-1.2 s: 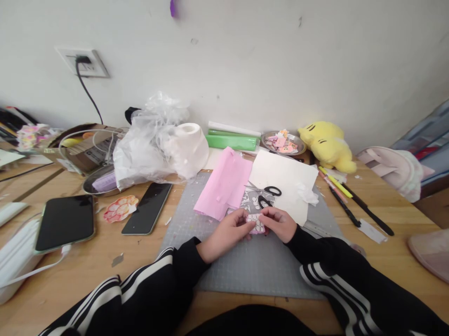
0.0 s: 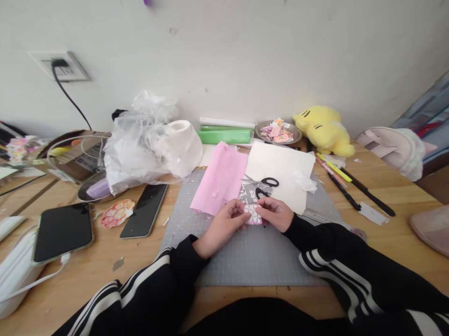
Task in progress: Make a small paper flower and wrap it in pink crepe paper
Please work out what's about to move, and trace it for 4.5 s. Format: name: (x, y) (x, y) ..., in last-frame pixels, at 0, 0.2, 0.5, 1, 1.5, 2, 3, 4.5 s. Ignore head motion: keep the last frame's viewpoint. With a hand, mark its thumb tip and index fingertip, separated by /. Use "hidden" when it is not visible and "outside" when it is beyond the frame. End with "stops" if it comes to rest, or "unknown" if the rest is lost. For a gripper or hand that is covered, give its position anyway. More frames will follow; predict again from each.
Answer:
small pink and white patterned paper: (253, 215) (254, 215) (252, 225) (251, 223) stops
left hand: (252, 214)/(244, 213) (253, 214)/(244, 214) (255, 214)/(250, 219) (253, 212)/(248, 219) (254, 214)/(251, 220) stops
right hand: (254, 209)/(257, 211) (252, 211)/(256, 212) (250, 220)/(255, 221) (252, 217)/(255, 220) (252, 216)/(255, 218) (253, 211)/(255, 216) stops

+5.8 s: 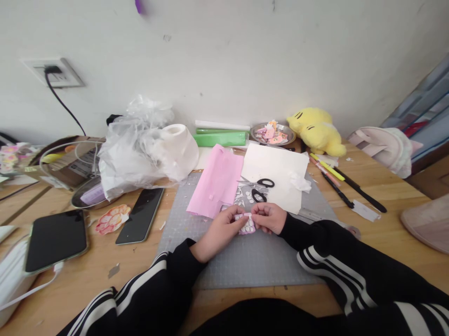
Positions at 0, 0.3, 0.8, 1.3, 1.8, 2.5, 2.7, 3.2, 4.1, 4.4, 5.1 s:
small pink and white patterned paper: (246, 223) (248, 220) (250, 218) (253, 219) (254, 220) (255, 220) stops

